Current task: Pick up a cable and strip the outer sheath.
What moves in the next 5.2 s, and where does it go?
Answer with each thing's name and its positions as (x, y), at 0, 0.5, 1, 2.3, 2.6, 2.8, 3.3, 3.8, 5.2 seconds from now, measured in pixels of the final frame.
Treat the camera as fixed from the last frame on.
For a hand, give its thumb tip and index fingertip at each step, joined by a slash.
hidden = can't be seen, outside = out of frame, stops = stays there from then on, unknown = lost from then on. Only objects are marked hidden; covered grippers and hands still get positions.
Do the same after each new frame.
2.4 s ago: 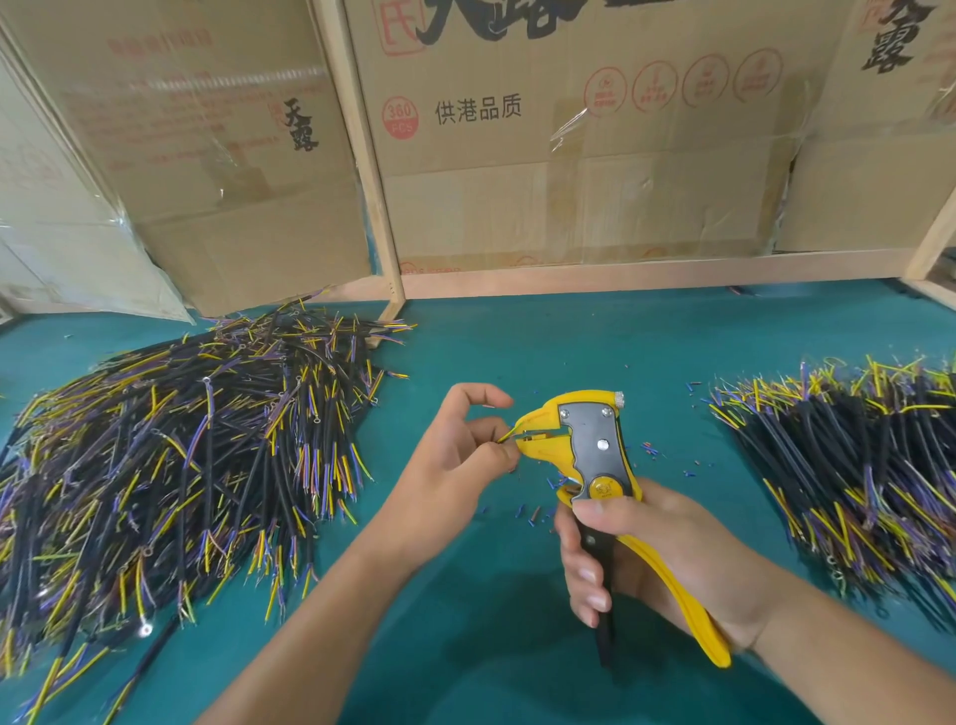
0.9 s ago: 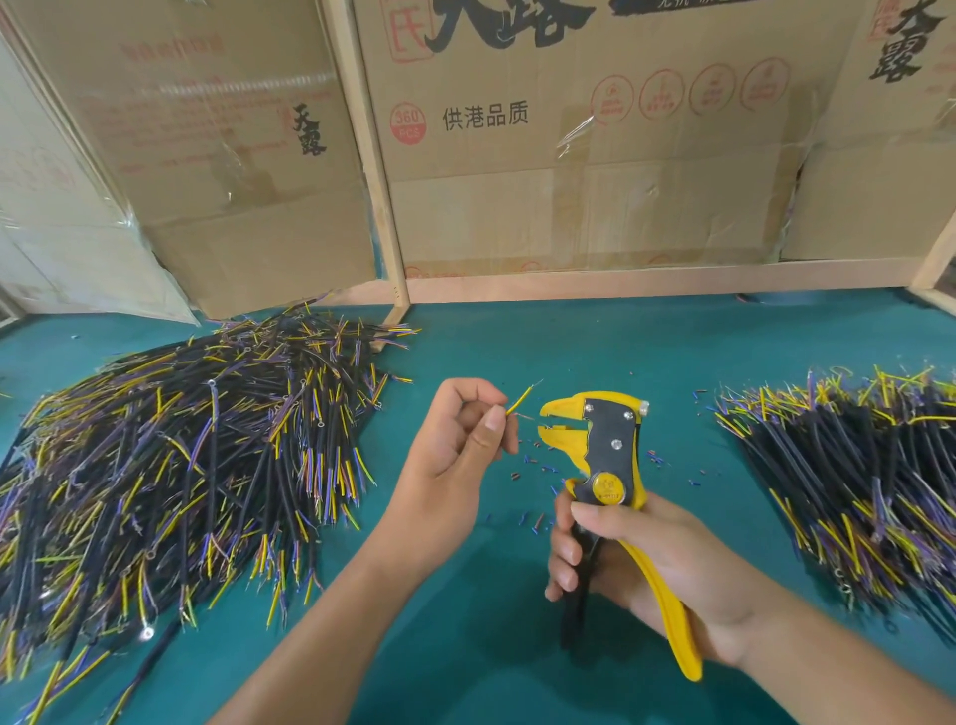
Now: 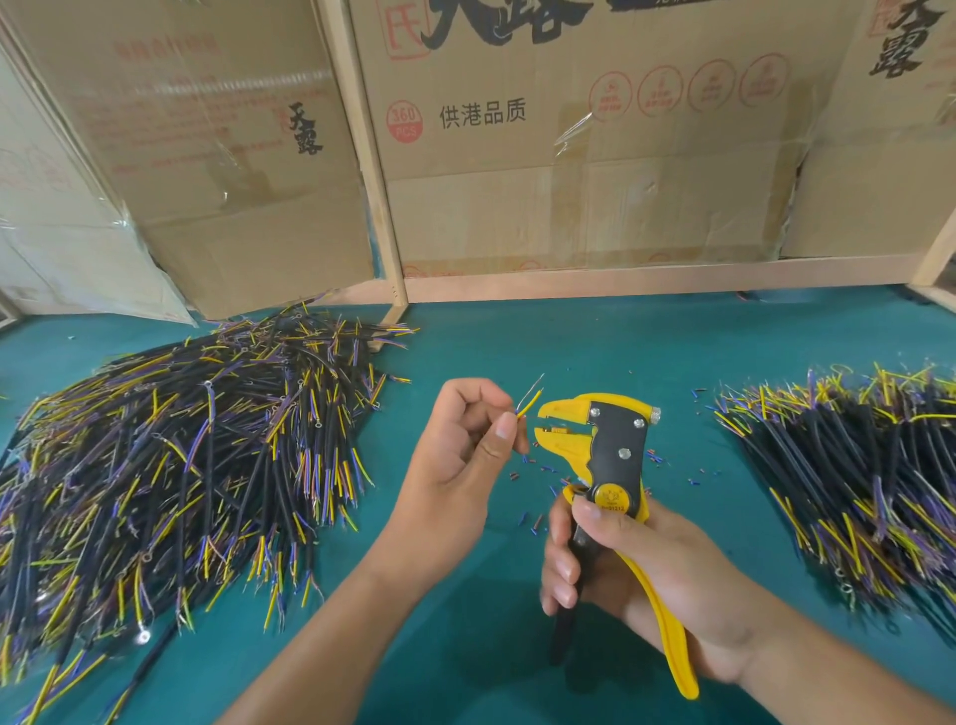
yellow and black wire stripper: (612, 498) (617, 493) (621, 499) (632, 466) (632, 464) (632, 463) (632, 460) (624, 467) (615, 464)
short black multi-wire cable: (511, 422) (512, 421) (521, 426) (525, 491) (762, 444) hidden hidden hidden hidden
left hand: (506, 417)/(509, 414) (508, 419)/(510, 413) (517, 423)/(517, 415) (532, 445)/(528, 461) (768, 430)/(760, 452) unknown
right hand: (564, 511)/(552, 543) (566, 521)/(550, 538) (566, 515)/(558, 557) (613, 442)/(569, 480) unknown

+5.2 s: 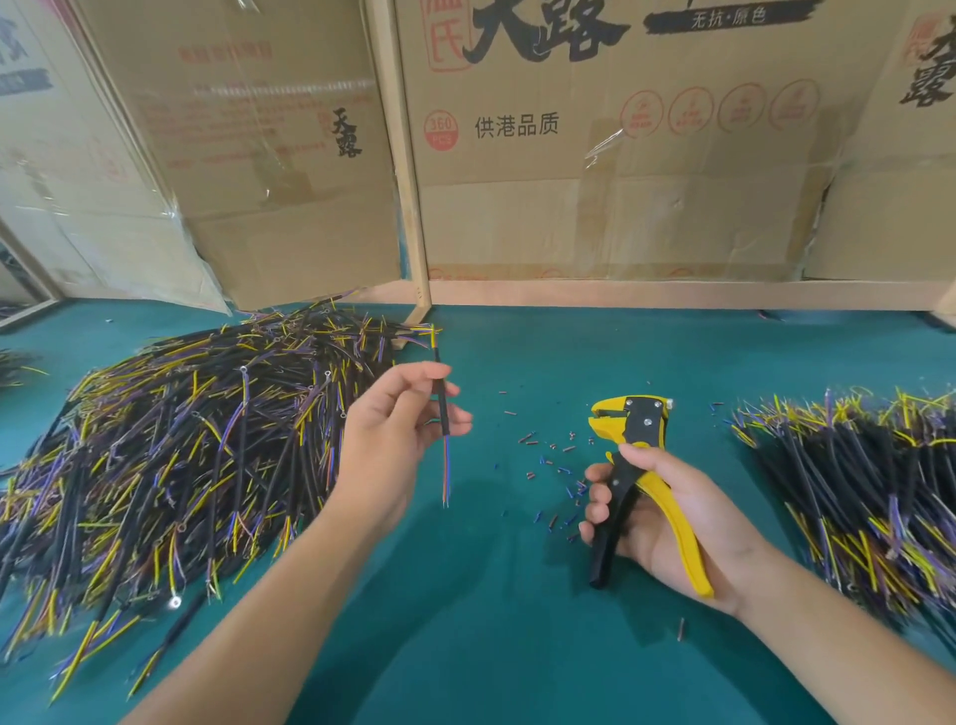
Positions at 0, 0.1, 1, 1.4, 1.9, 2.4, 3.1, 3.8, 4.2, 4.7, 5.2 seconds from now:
short black multi-wire cable: (444, 414) (466, 406) (474, 524) (480, 516) (474, 504) (496, 438) (493, 461) (480, 452) (474, 412) (460, 424) (458, 430)
left hand: (423, 392)/(446, 378) (436, 398)/(453, 377) (467, 456)/(471, 426) (474, 464)/(478, 433) (463, 455)/(487, 464) (483, 422)/(475, 428) (504, 438)/(492, 445) (486, 418)/(507, 399) (481, 400)/(493, 386) (497, 415)/(474, 427) (486, 432)/(482, 414)

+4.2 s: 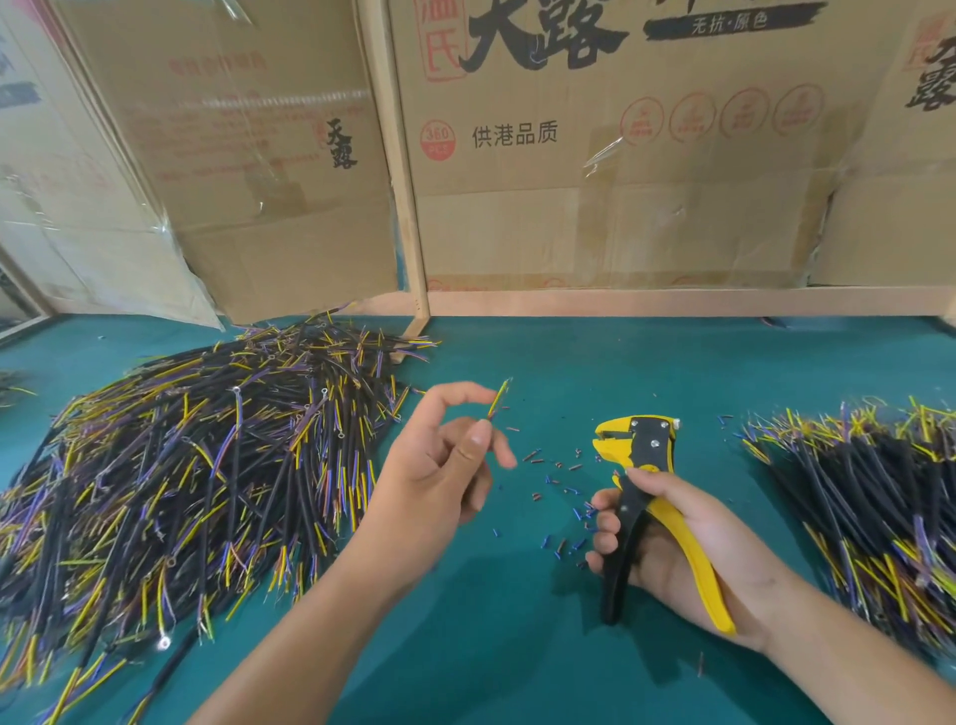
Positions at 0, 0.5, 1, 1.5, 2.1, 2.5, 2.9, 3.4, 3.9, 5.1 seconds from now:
yellow and black wire stripper: (642, 492) (643, 492) (642, 491) (642, 491) (619, 526) (621, 543) (618, 541) (630, 517) (649, 487) (620, 531)
short black multi-wire cable: (478, 437) (463, 451) (461, 456) (463, 471) (492, 511) (494, 513) (495, 511) (493, 501) (477, 484) (488, 498)
left hand: (485, 423)/(498, 409) (503, 441)/(479, 453) (491, 458)/(487, 439) (491, 471)/(482, 447) (524, 520)/(518, 480) (518, 521)/(519, 484) (521, 522)/(519, 480) (522, 515)/(512, 462) (511, 489)/(523, 498) (530, 504)/(527, 446)
right hand: (613, 472)/(583, 509) (615, 475)/(586, 511) (615, 477)/(587, 511) (614, 475)/(584, 510) (592, 555)/(565, 587) (596, 573)/(572, 607) (586, 551)/(586, 616) (611, 523)/(621, 590) (622, 486)/(583, 519) outside

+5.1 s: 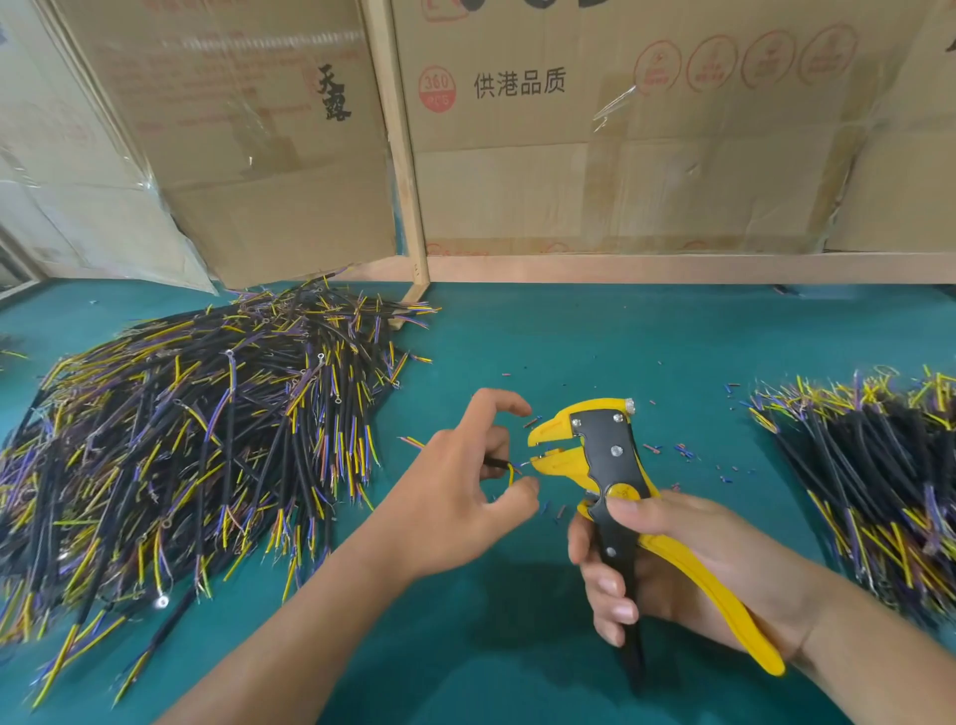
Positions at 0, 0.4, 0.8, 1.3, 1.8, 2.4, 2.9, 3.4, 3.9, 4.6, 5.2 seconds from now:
yellow and black wire stripper: (621, 498) (623, 498) (624, 502) (628, 488) (640, 474) (633, 469) (638, 480) (643, 489) (629, 478) stops
short black multi-wire cable: (487, 462) (487, 459) (490, 460) (488, 458) (474, 459) (486, 437) (777, 428) hidden hidden hidden hidden
left hand: (530, 469)/(528, 410) (531, 469)/(530, 403) (536, 475)/(531, 406) (551, 507)/(536, 403) (511, 479)/(503, 478) (510, 443)/(520, 461) (790, 357)/(792, 409) (781, 368)/(777, 387) (350, 401)/(347, 401) (265, 391)/(247, 379) (246, 384)/(240, 407)
right hand: outside (570, 477)/(548, 532) (589, 524)/(576, 574) (603, 485)/(613, 560) (611, 455)/(572, 514) (607, 442)/(575, 490) unknown

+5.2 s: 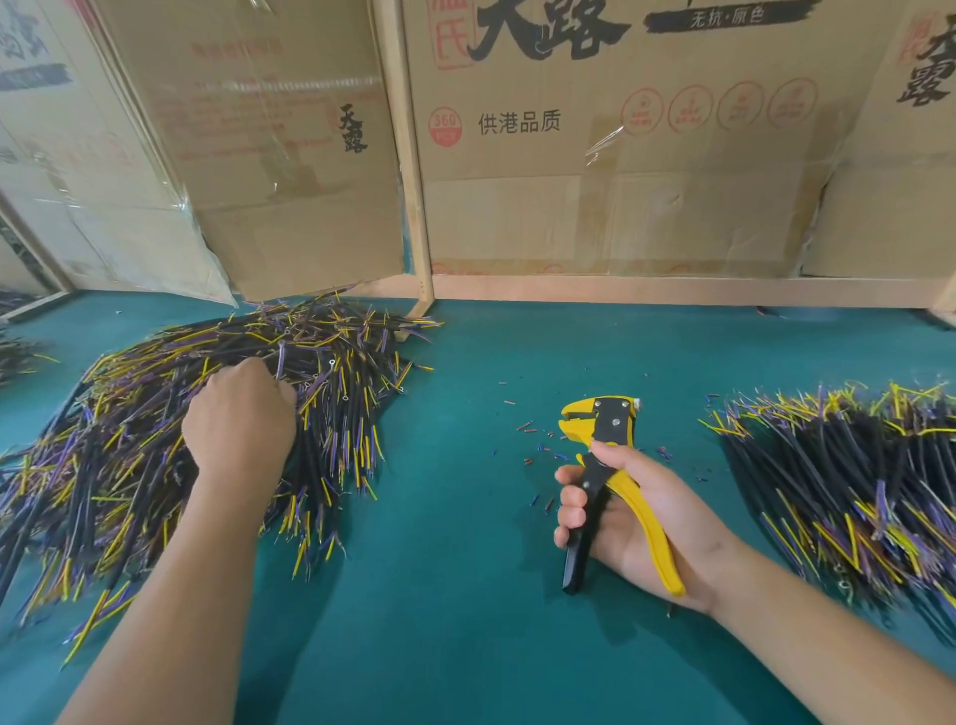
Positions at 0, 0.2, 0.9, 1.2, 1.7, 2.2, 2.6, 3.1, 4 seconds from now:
short black multi-wire cable: (279, 377) (340, 332) (454, 441) (470, 453) (468, 466) (480, 395) (482, 401) (483, 419) (493, 392)
left hand: (265, 383)/(258, 404) (347, 322)/(334, 340) (458, 379)/(435, 405) (482, 410)/(460, 416) (472, 406)/(477, 403) (481, 411)/(500, 427) (487, 378)/(505, 390) (496, 390)/(509, 363) (489, 403)/(513, 379)

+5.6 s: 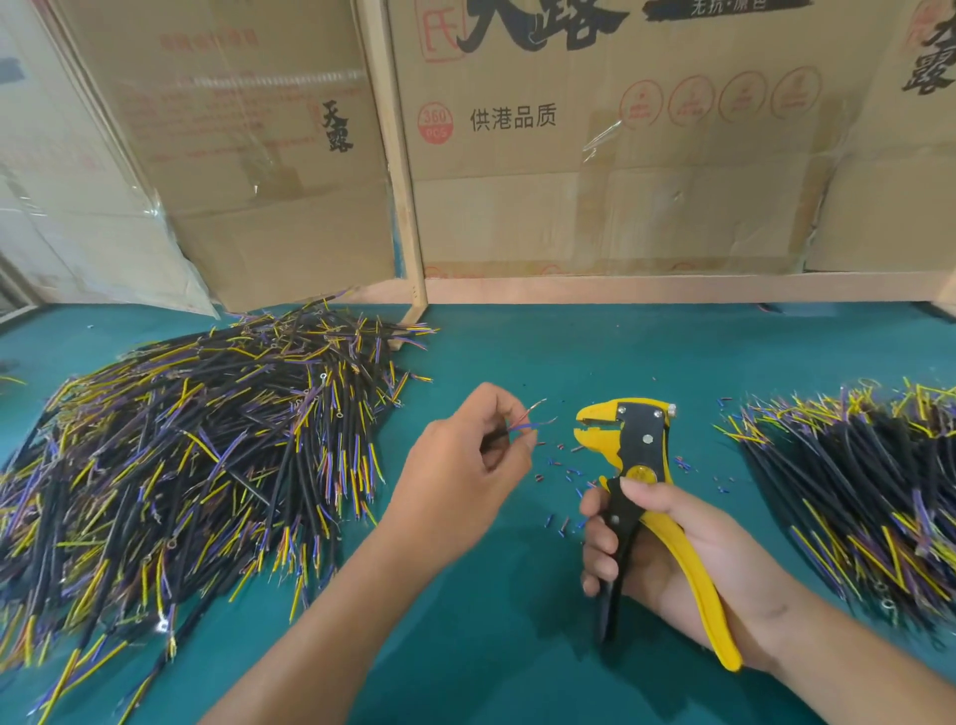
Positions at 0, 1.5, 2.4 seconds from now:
yellow and black wire stripper: (636, 481) hidden (628, 523)
short black multi-wire cable: (491, 438) hidden (516, 460)

